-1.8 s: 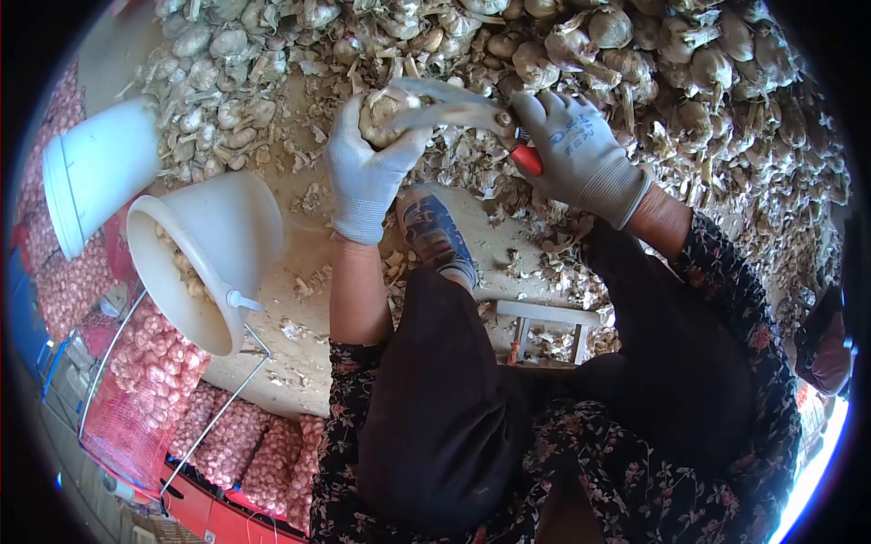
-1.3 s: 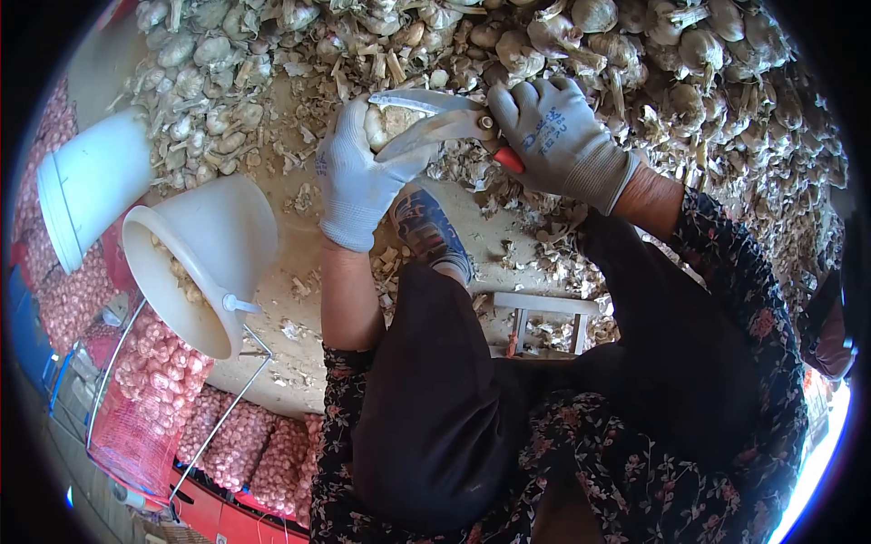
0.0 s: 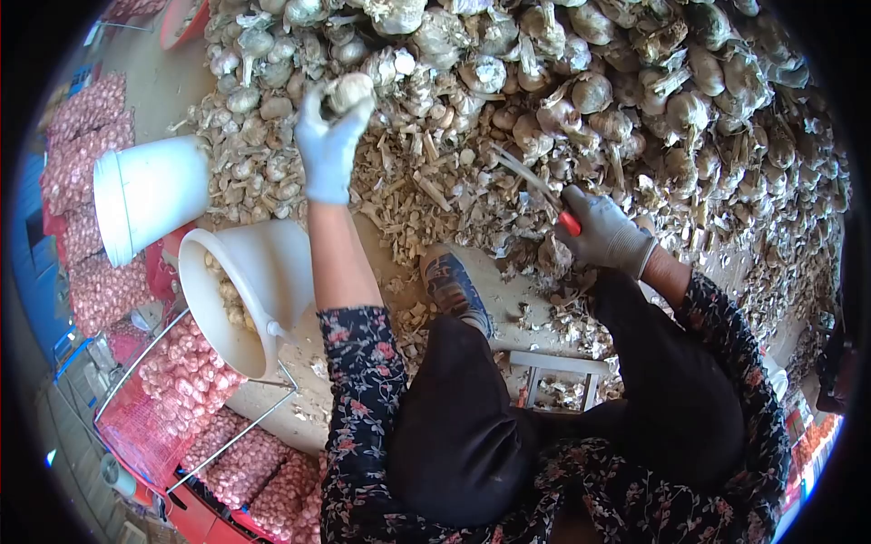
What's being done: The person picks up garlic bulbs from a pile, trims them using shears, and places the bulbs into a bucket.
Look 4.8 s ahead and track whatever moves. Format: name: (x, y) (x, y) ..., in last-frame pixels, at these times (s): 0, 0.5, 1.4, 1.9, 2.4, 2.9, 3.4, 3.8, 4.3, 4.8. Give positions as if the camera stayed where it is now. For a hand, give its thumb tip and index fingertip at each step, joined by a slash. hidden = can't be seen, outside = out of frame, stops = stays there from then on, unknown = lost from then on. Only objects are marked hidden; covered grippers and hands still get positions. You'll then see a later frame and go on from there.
red-handled shears: (554, 203) (504, 172) (518, 198) (525, 203) (542, 204) (524, 186) (516, 200) (520, 180) (516, 192) (522, 228)
garlic bulb: (350, 94) (420, 164) (436, 175) (364, 208) hidden hidden hidden hidden hidden hidden
garlic bulb: hidden hidden hidden hidden hidden (401, 142) (416, 153) (424, 173) (433, 179) (444, 211)
left hand: (370, 100)/(342, 81) (439, 181)/(407, 145) (460, 196)/(427, 152) (400, 211)/(366, 182) (383, 90)/(362, 47) (376, 138)/(393, 129) (427, 173)/(413, 135) (448, 185)/(397, 132) (464, 196)/(418, 140) (450, 232)/(455, 192)
right hand: (561, 227)/(575, 209) (516, 193)/(530, 162) (532, 227)/(538, 187) (537, 222)/(548, 204) (547, 229)/(566, 215) (533, 213)/(547, 187) (516, 219)/(533, 201) (536, 204)/(545, 170) (529, 223)/(544, 183) (538, 248)/(545, 221)

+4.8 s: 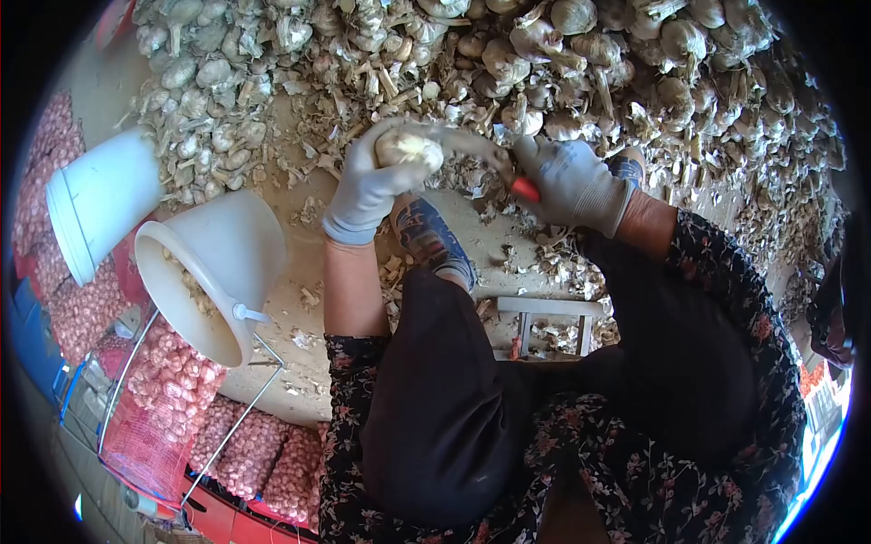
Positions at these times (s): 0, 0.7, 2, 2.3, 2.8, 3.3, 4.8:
red-handled shears: (502, 162) (513, 145) (468, 114) (499, 119) (493, 124) (481, 134) (512, 106)
garlic bulb: (408, 150) (258, 223) hidden hidden hidden hidden hidden
garlic bulb: hidden hidden (374, 120) (351, 129) (368, 120) (381, 132) hidden
left hand: (418, 172)/(420, 127) (272, 218)/(258, 206) (367, 136)/(371, 100) (368, 139)/(341, 122) (397, 143)/(364, 88) (413, 149)/(373, 105) (347, 59)/(319, 30)
right hand: (522, 184)/(528, 153) (513, 175)/(527, 168) (484, 139)/(498, 120) (506, 151)/(524, 143) (510, 153)/(520, 113) (503, 163)/(506, 113) (524, 131)/(539, 110)

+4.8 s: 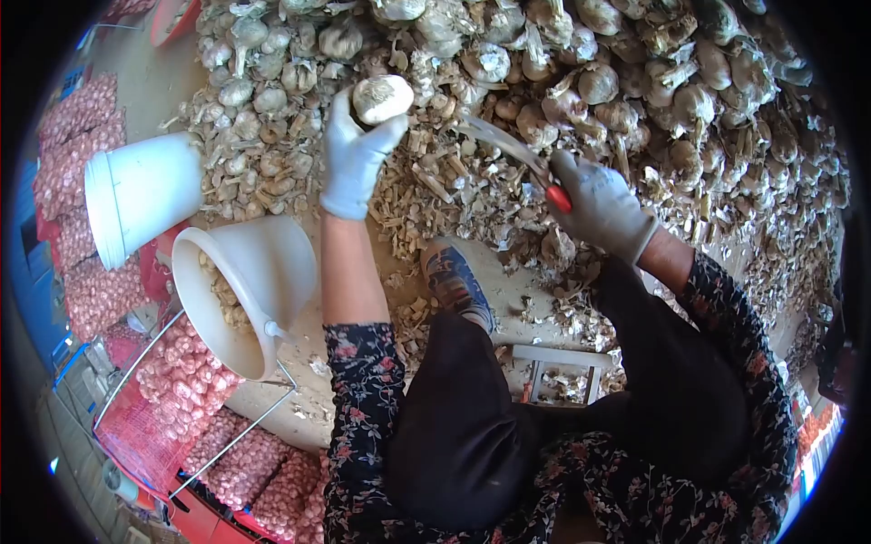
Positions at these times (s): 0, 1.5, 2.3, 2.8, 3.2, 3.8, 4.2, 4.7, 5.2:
red-handled shears: (540, 170) (495, 189) (496, 187) (538, 192) (541, 191) (513, 161) (511, 176) (524, 214) (535, 202)
garlic bulb: (381, 99) (416, 138) (443, 176) hidden hidden hidden hidden hidden hidden
garlic bulb: hidden hidden hidden hidden (377, 82) (426, 147) (429, 166) (409, 176) (213, 302)
left hand: (403, 115)/(378, 83) (429, 143)/(414, 130) (469, 188)/(450, 166) (247, 224)/(223, 215) (390, 103)/(372, 68) (445, 166)/(421, 121) (454, 184)/(435, 147) (395, 183)/(406, 150) (234, 275)/(224, 268)
right hand: (549, 193)/(563, 175) (489, 216)/(504, 240) (505, 212)/(523, 188) (536, 221)/(550, 217) (542, 221)/(557, 220) (523, 184)/(536, 148) (521, 198)/(536, 171) (521, 248)/(522, 230) (530, 229)/(541, 238)

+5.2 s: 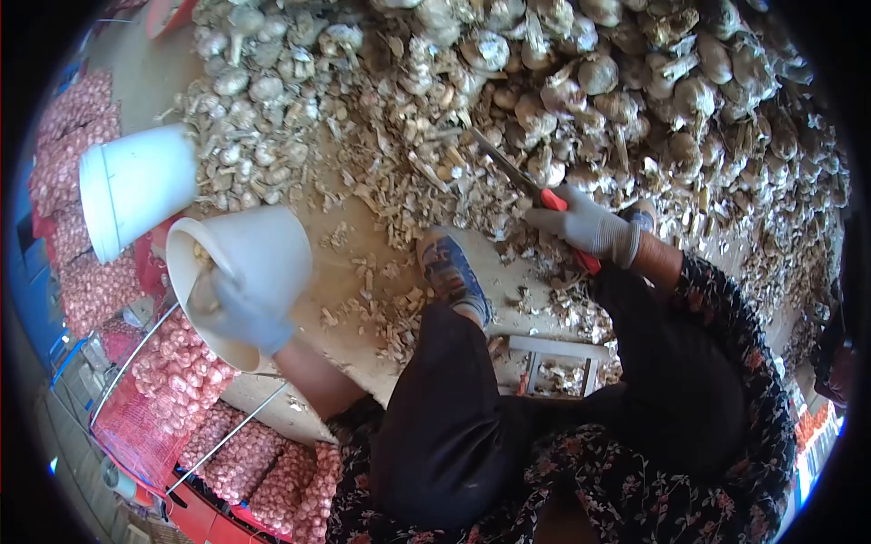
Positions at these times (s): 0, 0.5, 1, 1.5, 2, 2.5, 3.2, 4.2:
red-handled shears: (533, 190) (530, 186) (516, 159) (488, 168) (501, 170) (532, 201) (535, 196) (513, 163)
garlic bulb: hidden (342, 39) (413, 130) (414, 148) (430, 136) (406, 150) (209, 283) hidden
left hand: (228, 265)/(218, 258) (349, 49)/(311, 37) (424, 157)/(412, 108) (443, 166)/(398, 125) (470, 161)/(418, 117) (430, 164)/(415, 131) (230, 276)/(208, 270) (450, 142)/(444, 136)
right hand: (528, 218)/(539, 227) (523, 218)/(538, 222) (532, 190)/(541, 158) (495, 200)/(519, 165) (509, 200)/(527, 162) (528, 234)/(542, 228) (530, 229)/(541, 235) (518, 193)/(535, 170)

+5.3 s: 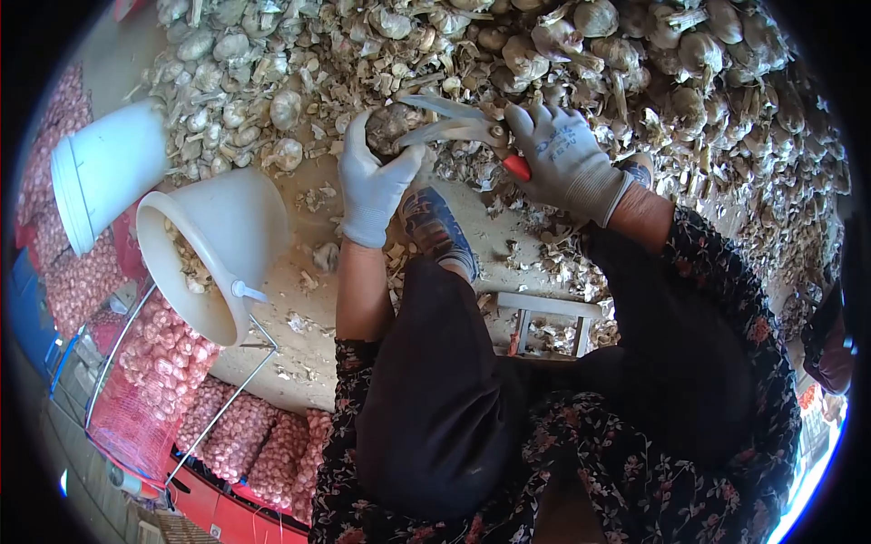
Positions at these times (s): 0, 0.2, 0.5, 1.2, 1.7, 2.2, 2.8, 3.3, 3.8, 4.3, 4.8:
red-handled shears: (495, 132) (493, 132) (495, 136) (528, 148) (491, 172) (498, 157) (505, 162) (478, 149) (498, 147) (518, 152) (481, 142)
garlic bulb: (392, 129) (405, 130) (414, 134) hidden hidden hidden hidden hidden hidden hidden hidden
garlic bulb: (327, 257) (327, 257) (316, 260) (306, 263) (361, 198) (371, 174) (370, 168) (381, 146) (413, 157) hidden hidden
garlic bulb: (286, 154) (286, 154) (286, 154) (286, 154) (286, 154) (286, 154) (286, 154) (286, 154) (286, 154) (286, 154) (336, 147)
left hand: (422, 147)/(391, 113) (428, 147)/(397, 106) (438, 145)/(421, 115) (323, 258)/(305, 264) (387, 208)/(344, 173) (395, 170)/(364, 164) (386, 177)/(355, 146) (426, 166)/(359, 119) (434, 186)/(394, 123) (289, 161)/(258, 140) (350, 165)/(334, 122)
right hand: (510, 160)/(520, 118) (511, 159)/(515, 105) (512, 168)/(526, 142) (532, 168)/(545, 148) (507, 191)/(507, 163) (502, 189)/(516, 178) (513, 188)/(525, 173) (490, 175)/(501, 128) (510, 174)/(526, 152) (527, 174)/(537, 151) (496, 172)/(501, 135)

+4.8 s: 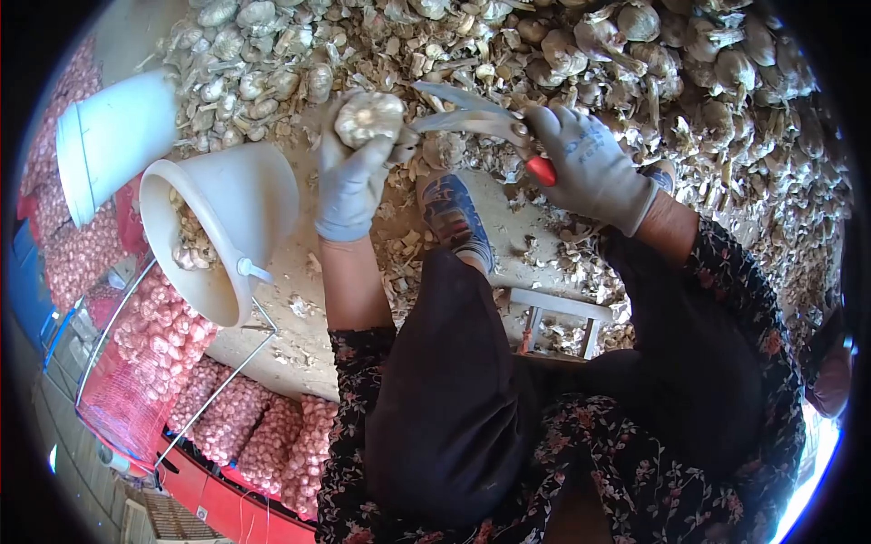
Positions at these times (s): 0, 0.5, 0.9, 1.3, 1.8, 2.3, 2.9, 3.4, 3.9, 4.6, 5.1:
red-handled shears: (519, 131) (527, 136) (545, 164) (515, 153) (553, 136) (540, 133) (525, 115) (550, 136) (543, 145) (509, 146) (560, 148)
garlic bulb: (369, 120) (434, 130) (414, 117) (436, 127) hidden hidden hidden hidden hidden hidden hidden
garlic bulb: (318, 82) (318, 82) (318, 82) (318, 82) (318, 82) (350, 81) (435, 89) hidden hidden hidden hidden
garlic bulb: hidden hidden hidden hidden hidden hidden hidden (372, 139) (380, 162) (425, 143) (173, 246)
left hand: (383, 140)/(367, 95) (444, 156)/(436, 106) (419, 147)/(411, 89) (434, 132)/(423, 99) (225, 168)/(204, 168) (354, 83)/(332, 52) (483, 117)/(421, 55) (392, 140)/(346, 130) (386, 160)/(372, 161) (453, 163)/(431, 120) (201, 232)/(178, 229)
right hand: (532, 163)/(540, 126) (545, 165)/(562, 140) (546, 198)/(560, 179) (516, 194)/(531, 175) (545, 165)/(559, 172) (547, 163)/(556, 136) (535, 151)/(548, 101) (560, 158)/(573, 143) (552, 171)/(568, 151) (525, 172)/(526, 131) (552, 179)/(565, 169)

